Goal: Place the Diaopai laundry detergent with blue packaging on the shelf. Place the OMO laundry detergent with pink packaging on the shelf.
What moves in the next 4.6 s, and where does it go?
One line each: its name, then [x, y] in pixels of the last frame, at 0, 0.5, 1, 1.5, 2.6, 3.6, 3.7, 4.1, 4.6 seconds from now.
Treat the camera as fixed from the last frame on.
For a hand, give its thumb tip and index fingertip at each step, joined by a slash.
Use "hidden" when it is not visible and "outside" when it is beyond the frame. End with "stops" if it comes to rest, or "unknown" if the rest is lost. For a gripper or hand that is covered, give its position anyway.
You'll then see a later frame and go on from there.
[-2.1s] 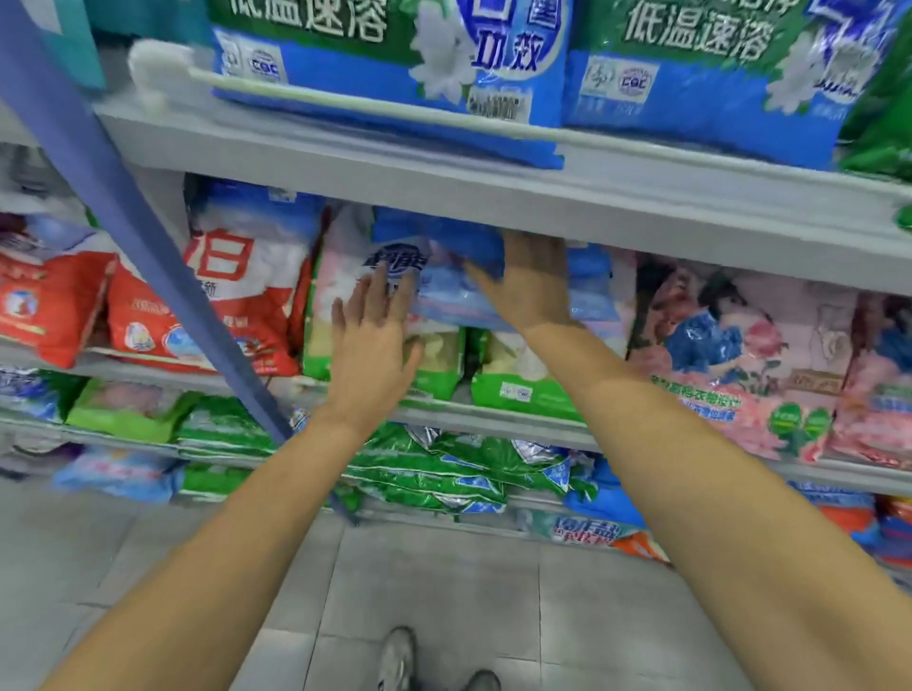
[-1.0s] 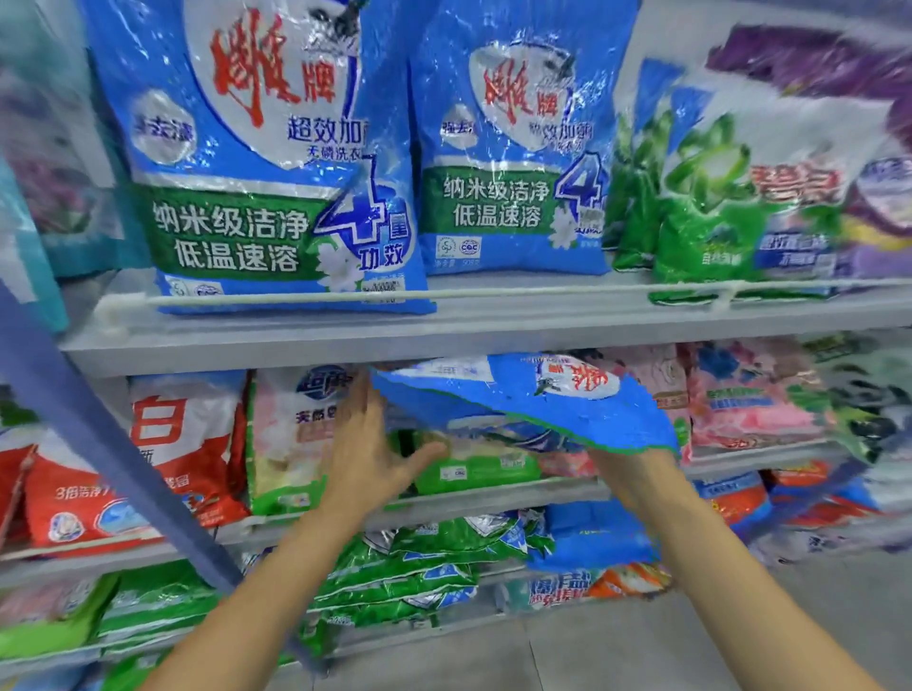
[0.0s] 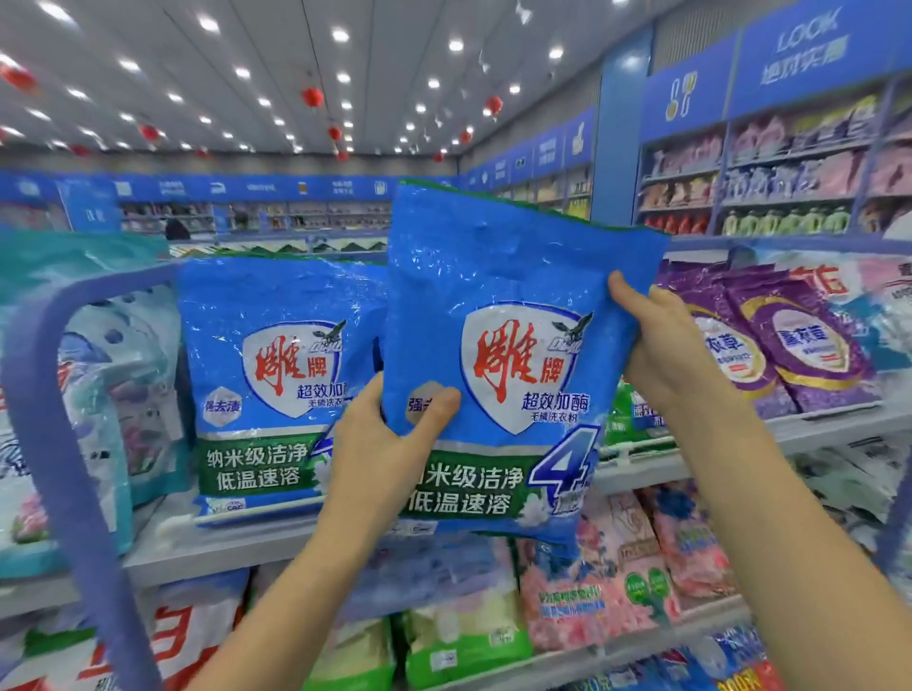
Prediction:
blue Diaopai detergent bag: [506, 363] [476, 332] [474, 367] [473, 359] stops
pink and blue OMO detergent bag: [425, 573] [425, 573] [425, 573] [425, 573] [419, 565] [490, 588] [510, 584] [616, 548] outside
left hand: [450, 391]/[439, 391] [444, 342]/[430, 344] [434, 363]/[415, 365] [419, 360]/[411, 372] [350, 649]/[303, 618] [433, 617]/[406, 582] [445, 596]/[429, 575] [539, 539]/[539, 536] [812, 521]/[849, 540]
right hand: [602, 275]/[587, 270] [533, 232]/[525, 240] [547, 286]/[560, 268] [484, 391]/[494, 345] [390, 637]/[390, 561] [465, 516]/[476, 525] [494, 491]/[496, 492] [617, 424]/[654, 460] outside

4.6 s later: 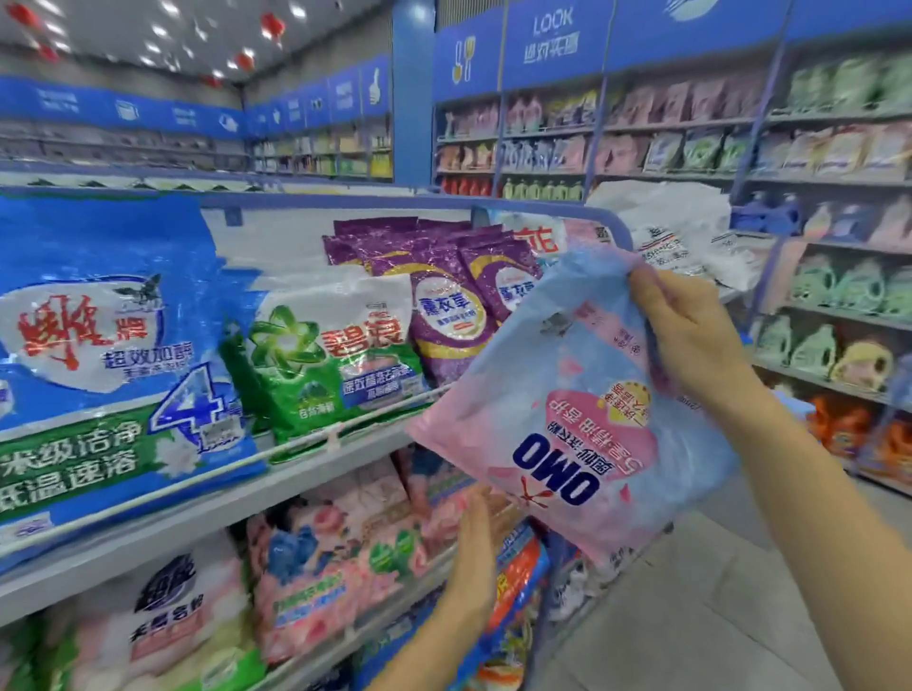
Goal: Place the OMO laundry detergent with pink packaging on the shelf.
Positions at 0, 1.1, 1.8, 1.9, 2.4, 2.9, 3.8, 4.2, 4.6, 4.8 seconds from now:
pink and blue OMO detergent bag: [591, 413] [756, 286] [661, 260] [650, 263] [639, 265] [642, 265] [635, 264] [617, 268] [605, 264] [599, 264]
left hand: [490, 473]/[522, 479] [753, 208]/[742, 238] [690, 203]/[666, 202] [672, 210]/[651, 210] [617, 212]/[602, 213] [620, 214]/[624, 226] [639, 294]/[616, 287] [611, 286]/[595, 279] [589, 269]/[585, 275] [580, 266]/[565, 274]
right hand: [628, 262]/[634, 321] [790, 317]/[773, 326] [682, 238]/[676, 231] [669, 235]/[665, 231] [651, 221]/[659, 230] [652, 215]/[656, 221] [666, 266]/[637, 276] [634, 271]/[622, 268] [620, 265]/[629, 272] [619, 266]/[628, 273]

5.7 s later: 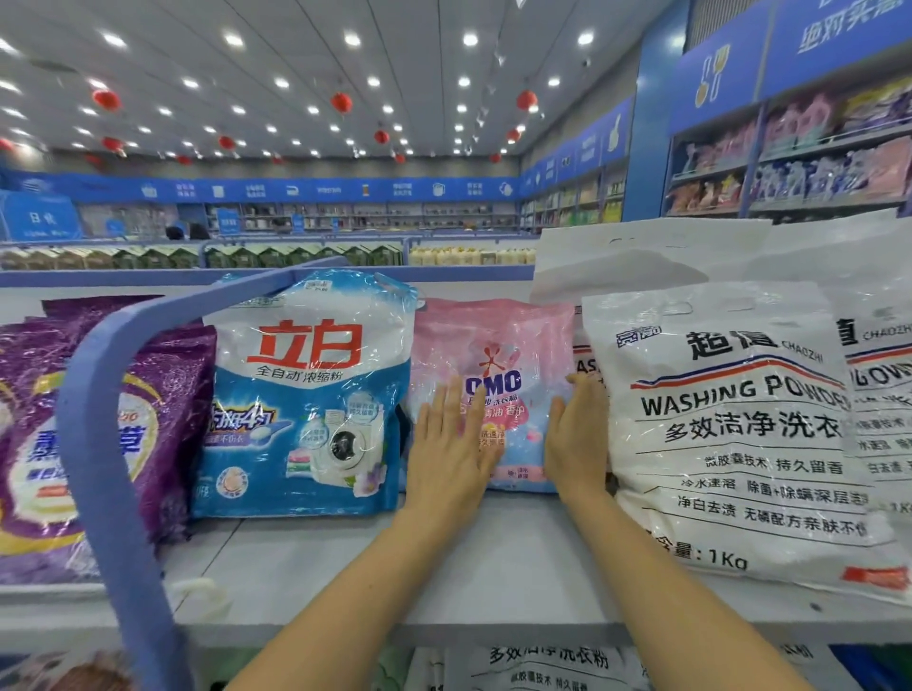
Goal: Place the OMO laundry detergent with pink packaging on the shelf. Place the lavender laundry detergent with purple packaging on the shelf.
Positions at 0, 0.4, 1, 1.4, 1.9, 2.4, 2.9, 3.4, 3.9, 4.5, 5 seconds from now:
left hand: [505, 436]/[472, 383] [481, 457]/[449, 405] [425, 487]/[417, 451] [264, 647]/[270, 589] unknown
right hand: [557, 399]/[568, 381] [519, 438]/[529, 402] [550, 470]/[542, 442] [495, 627]/[483, 594] outside outside unknown

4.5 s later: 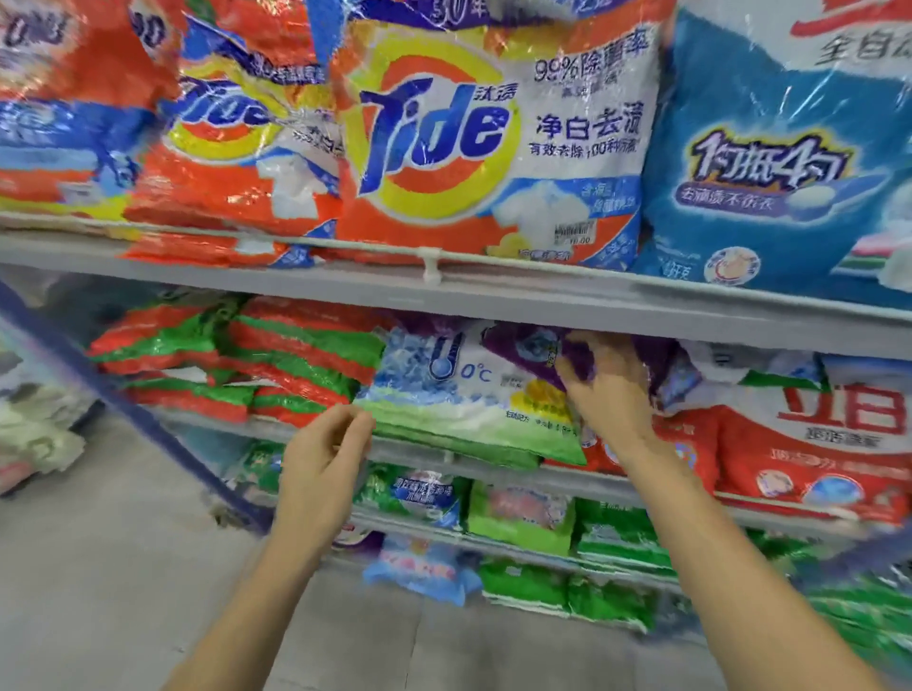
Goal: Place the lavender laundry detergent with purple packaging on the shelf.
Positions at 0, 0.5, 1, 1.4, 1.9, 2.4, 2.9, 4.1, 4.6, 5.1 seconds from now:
purple lavender detergent bag: [577, 356] [586, 367] [595, 420] [855, 493] outside hidden hidden outside outside outside
left hand: [371, 412]/[374, 447] [457, 402]/[441, 371] [548, 454]/[508, 366] [760, 523]/[767, 499] outside unknown
right hand: [561, 361]/[572, 342] [557, 378]/[554, 378] [673, 391]/[645, 418] outside unknown

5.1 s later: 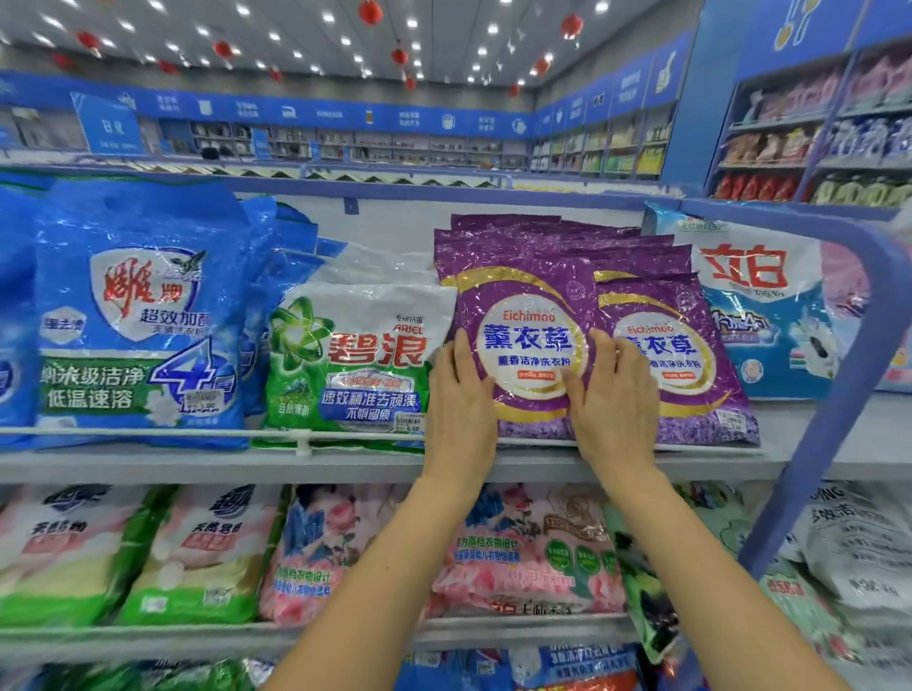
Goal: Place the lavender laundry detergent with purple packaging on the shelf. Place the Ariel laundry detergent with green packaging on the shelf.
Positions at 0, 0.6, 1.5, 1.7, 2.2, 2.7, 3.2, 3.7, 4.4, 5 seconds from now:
green and white Ariel detergent bag: outside outside outside outside outside outside outside outside outside [358, 356]
left hand: [487, 371]/[459, 324] outside unknown
right hand: [563, 363]/[595, 337] [441, 507]/[426, 511] outside outside outside outside outside outside outside [327, 425]/[394, 355]

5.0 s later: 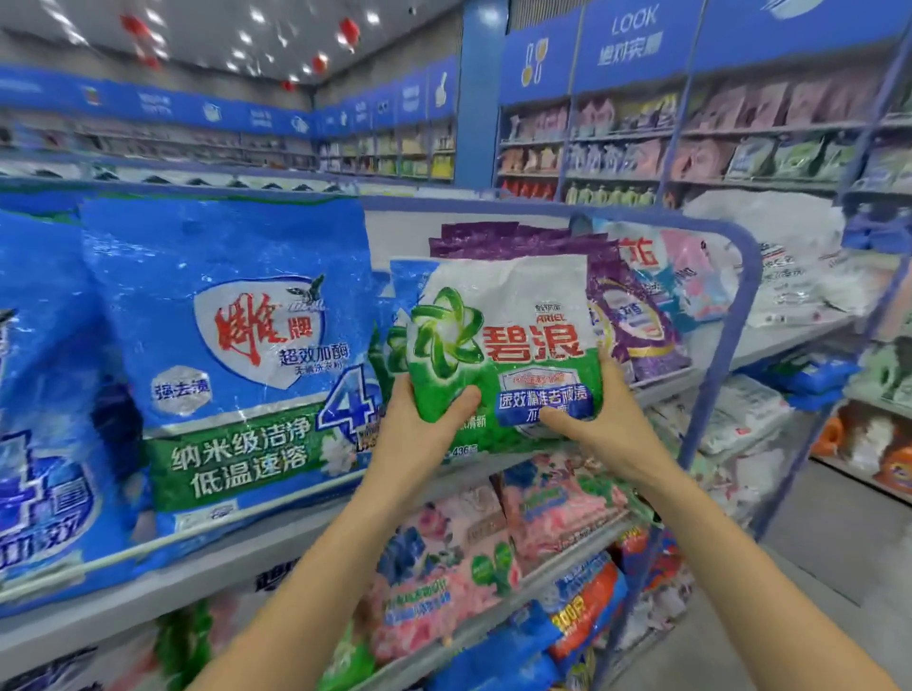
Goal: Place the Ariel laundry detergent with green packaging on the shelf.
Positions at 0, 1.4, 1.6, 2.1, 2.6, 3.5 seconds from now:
green and white Ariel detergent bag: [502, 353] [457, 347] [462, 351] [479, 350] [496, 349] hidden
left hand: [477, 390]/[436, 363] [438, 412]/[408, 387] [441, 422]/[405, 398] [407, 332]/[411, 363] [360, 331]/[359, 324] unknown
right hand: [538, 409]/[575, 341] [510, 388]/[513, 362] [513, 401]/[520, 376] [532, 318]/[528, 335] [571, 339]/[572, 311] [260, 650]/[246, 611]

